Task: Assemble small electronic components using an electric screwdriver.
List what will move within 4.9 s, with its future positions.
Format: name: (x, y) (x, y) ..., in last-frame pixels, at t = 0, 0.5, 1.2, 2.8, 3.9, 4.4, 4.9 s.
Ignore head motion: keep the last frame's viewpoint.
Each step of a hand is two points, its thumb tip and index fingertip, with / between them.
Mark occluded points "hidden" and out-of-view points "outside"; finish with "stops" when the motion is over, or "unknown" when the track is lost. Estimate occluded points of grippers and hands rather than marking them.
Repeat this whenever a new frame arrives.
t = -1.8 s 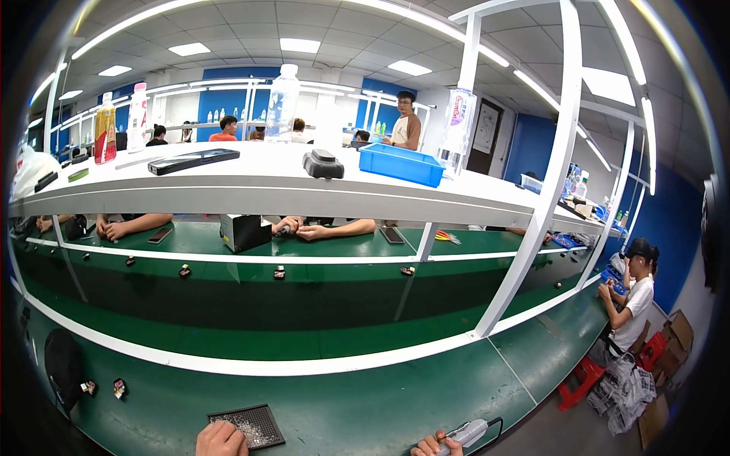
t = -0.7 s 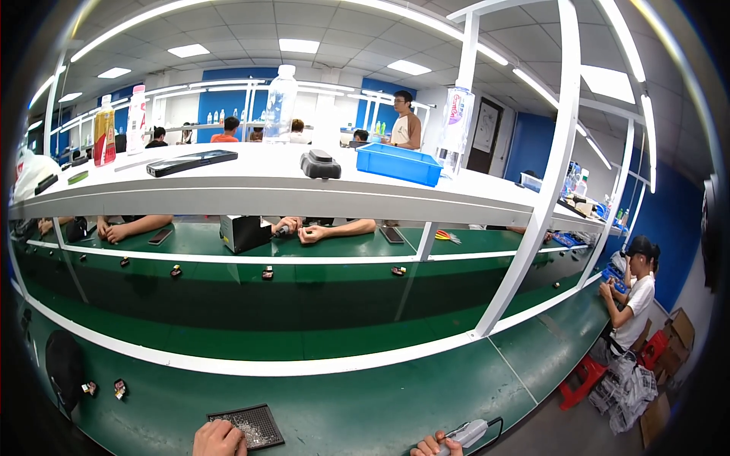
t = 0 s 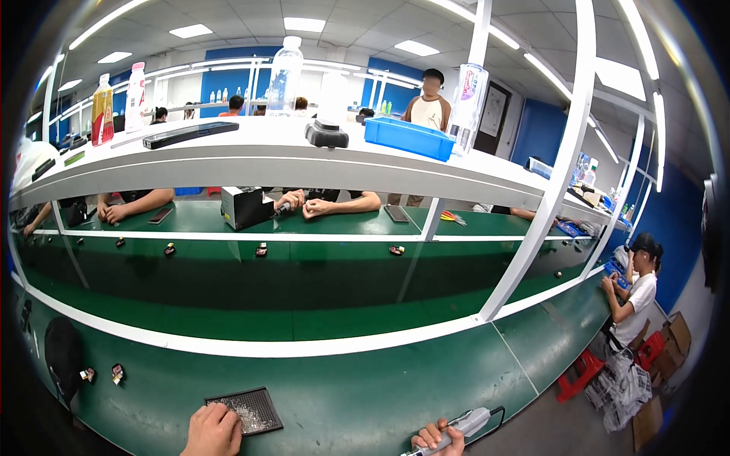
left hand: (240, 424)/(234, 421) (241, 416)/(237, 414) (234, 418)/(233, 418) outside outside outside outside

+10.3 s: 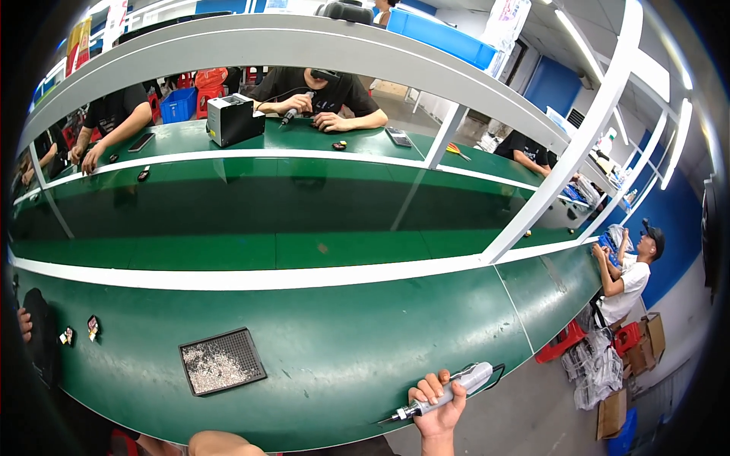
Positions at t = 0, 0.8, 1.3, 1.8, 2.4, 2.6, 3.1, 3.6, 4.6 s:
grey electric screwdriver: (451, 390) (453, 391) (454, 390) (454, 387) (462, 383) (465, 381) (470, 373) (464, 378) (451, 389)

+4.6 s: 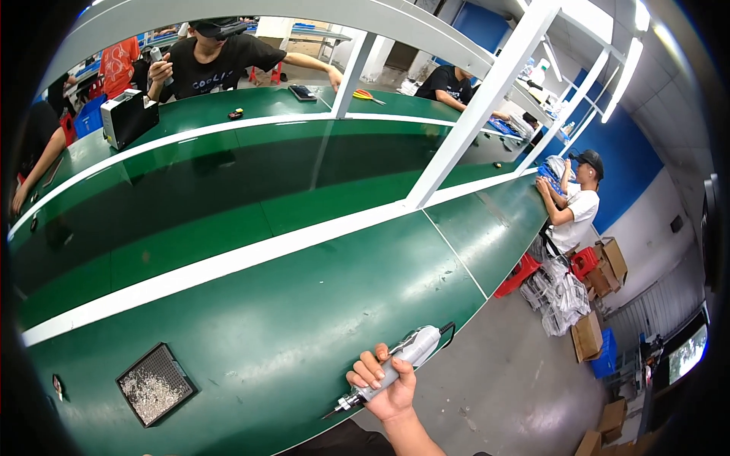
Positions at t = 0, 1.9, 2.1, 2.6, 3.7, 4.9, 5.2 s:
grey electric screwdriver: (394, 366) hidden hidden hidden (397, 363) (407, 350) (406, 353)
right hand: (396, 359)/(386, 359) (354, 347)/(330, 342) (316, 349)/(292, 347) (294, 351)/(277, 354) (397, 357)/(386, 356) (393, 350)/(382, 350) (394, 350)/(383, 351)

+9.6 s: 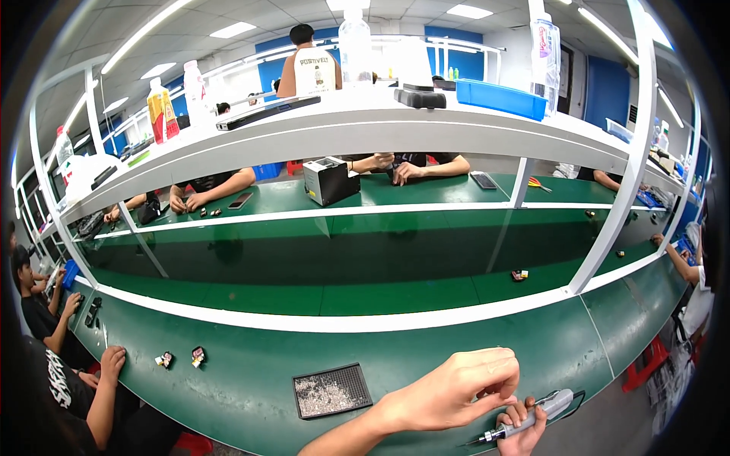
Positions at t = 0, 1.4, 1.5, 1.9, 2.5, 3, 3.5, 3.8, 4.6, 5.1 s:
left hand: (511, 399)/(499, 392) (463, 323)/(444, 294) (463, 326)/(446, 292) (469, 342)/(446, 300) (467, 354)/(438, 308) (474, 351)/(448, 313) (473, 326)/(481, 340) (473, 340)/(478, 343) (450, 273)/(448, 285) (444, 283)/(440, 273)

